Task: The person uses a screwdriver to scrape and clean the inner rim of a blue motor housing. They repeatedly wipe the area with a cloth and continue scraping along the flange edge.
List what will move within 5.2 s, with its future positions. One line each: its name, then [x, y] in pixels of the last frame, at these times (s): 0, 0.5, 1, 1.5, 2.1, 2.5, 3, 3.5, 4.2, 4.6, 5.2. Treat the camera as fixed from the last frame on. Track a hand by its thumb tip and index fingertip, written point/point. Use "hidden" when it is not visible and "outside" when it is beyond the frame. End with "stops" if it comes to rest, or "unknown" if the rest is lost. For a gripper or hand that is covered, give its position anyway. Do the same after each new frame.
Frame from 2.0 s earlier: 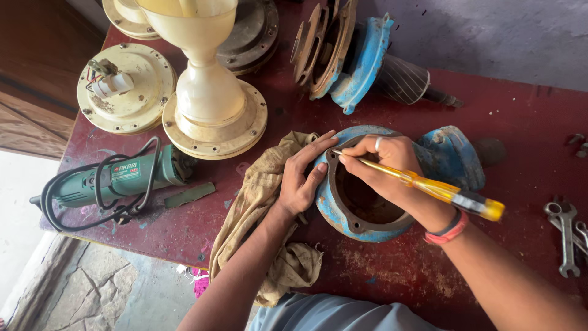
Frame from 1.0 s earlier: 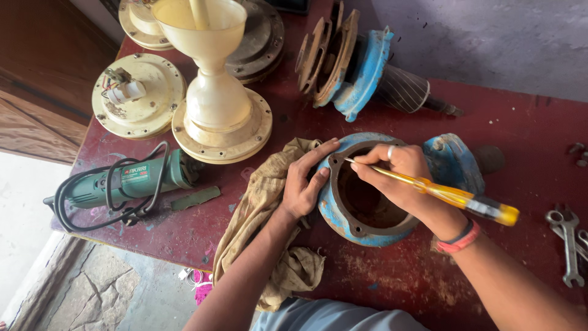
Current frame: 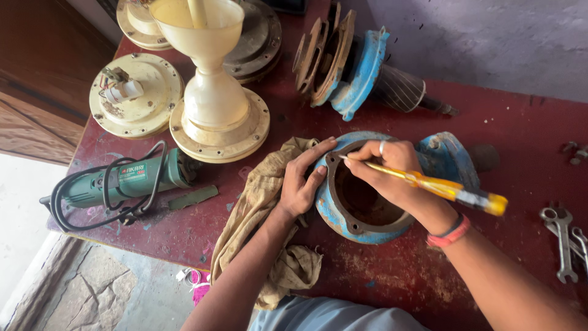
left hand: [326, 169]/[333, 142] [323, 163]/[331, 139] [324, 160]/[331, 143] [338, 178]/[339, 142] stops

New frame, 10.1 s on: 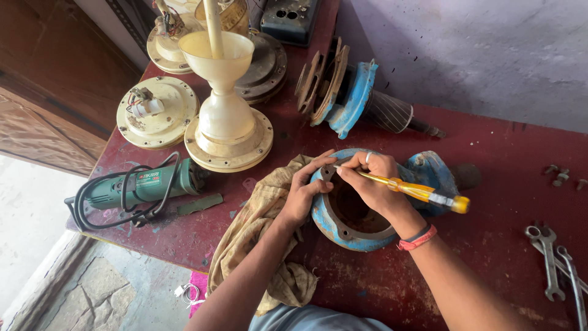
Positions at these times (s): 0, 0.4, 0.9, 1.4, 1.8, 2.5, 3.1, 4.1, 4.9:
yellow-handled screwdriver: [406, 188] [413, 197] [420, 197] [425, 195] [427, 193] [430, 195] [431, 195] [435, 195] [428, 193]
dirty beige cloth: [254, 231] [249, 231] [254, 224] [267, 226] [287, 248] [260, 230] [289, 242] [284, 253] [290, 238]
left hand: [327, 187]/[336, 161] [307, 173]/[307, 158] [313, 174]/[318, 154] [338, 174]/[347, 157] [332, 154]/[320, 153] [343, 172]/[339, 157] [324, 176]/[318, 164] [337, 162]/[332, 154] [300, 163]/[306, 149]
right hand: [340, 167]/[346, 171] [352, 156]/[354, 160] [363, 147]/[367, 150] [367, 145]/[371, 150] [368, 145]/[371, 149] [370, 144]/[372, 147] [375, 142]/[377, 147] [377, 143]/[378, 148] [363, 154]/[365, 157]

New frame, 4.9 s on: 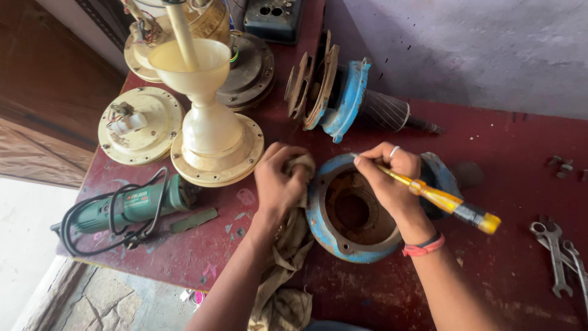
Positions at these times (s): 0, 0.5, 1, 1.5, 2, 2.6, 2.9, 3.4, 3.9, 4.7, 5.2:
yellow-handled screwdriver: [430, 194] [407, 268] [374, 271] [421, 263] [414, 235] [408, 224] [389, 242] [416, 199] [415, 205] [415, 205] [412, 200]
dirty beige cloth: [288, 248] [291, 251] [292, 258] [289, 260] [284, 257] [287, 254] [288, 252] [289, 243] stops
blue motor housing: [366, 207] [366, 207] [366, 207] [366, 207] [361, 241] [362, 237] [362, 236] [362, 233] [365, 231] stops
left hand: [295, 169]/[301, 155] [313, 183]/[323, 169] [315, 188]/[325, 177] [315, 178]/[324, 170] [323, 165]/[332, 170] [326, 167]/[333, 167] [326, 167]/[334, 166] [325, 165]/[335, 165] stops
right hand: [360, 157]/[362, 160] [341, 226]/[345, 224] [341, 251]/[346, 237] [339, 229]/[340, 218] [334, 215]/[334, 206] [330, 207]/[330, 199] [325, 213]/[325, 202] [337, 191]/[338, 185] [335, 195]/[337, 188] stops

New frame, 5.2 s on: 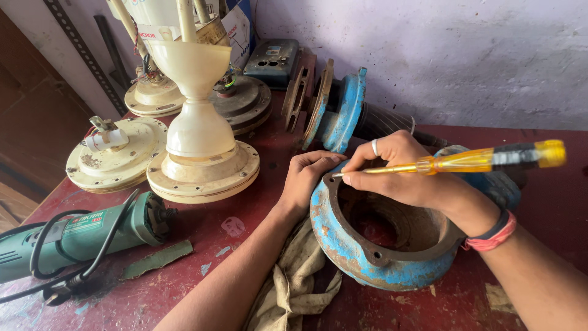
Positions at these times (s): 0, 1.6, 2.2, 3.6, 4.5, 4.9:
yellow-handled screwdriver: [448, 163] [459, 149] [460, 150] [458, 155] [457, 151] [445, 170]
right hand: [350, 181]/[349, 175] [355, 175]/[355, 176] [359, 174]/[359, 175] [355, 173]/[354, 173] [352, 182]/[354, 186] [340, 192]/[338, 186]

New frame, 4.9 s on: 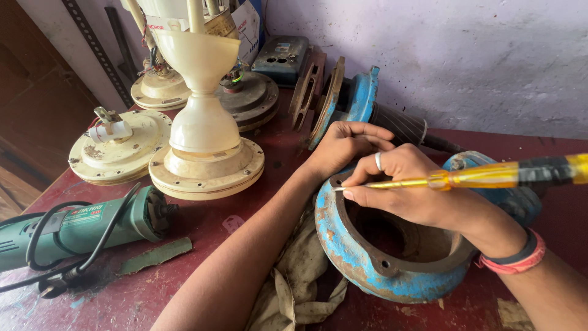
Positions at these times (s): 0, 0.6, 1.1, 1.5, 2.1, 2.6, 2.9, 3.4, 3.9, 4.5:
yellow-handled screwdriver: [465, 178] [459, 179] [461, 185] [456, 177] [457, 185] [461, 182] [467, 175] [463, 180] [467, 172] [452, 188]
left hand: [373, 146]/[388, 136] [379, 147]/[389, 137] [379, 146]/[390, 137] [382, 144]/[390, 138] [380, 147]/[390, 138] [383, 161]/[399, 150] [384, 158]/[398, 150] stops
right hand: [350, 197]/[347, 190] [347, 186]/[350, 184] [350, 185]/[351, 185] [345, 192]/[346, 193] [347, 184]/[349, 185] [345, 192]/[349, 191] [349, 192]/[351, 194] [347, 188]/[351, 189] [347, 189]/[352, 192] [344, 198]/[348, 194]

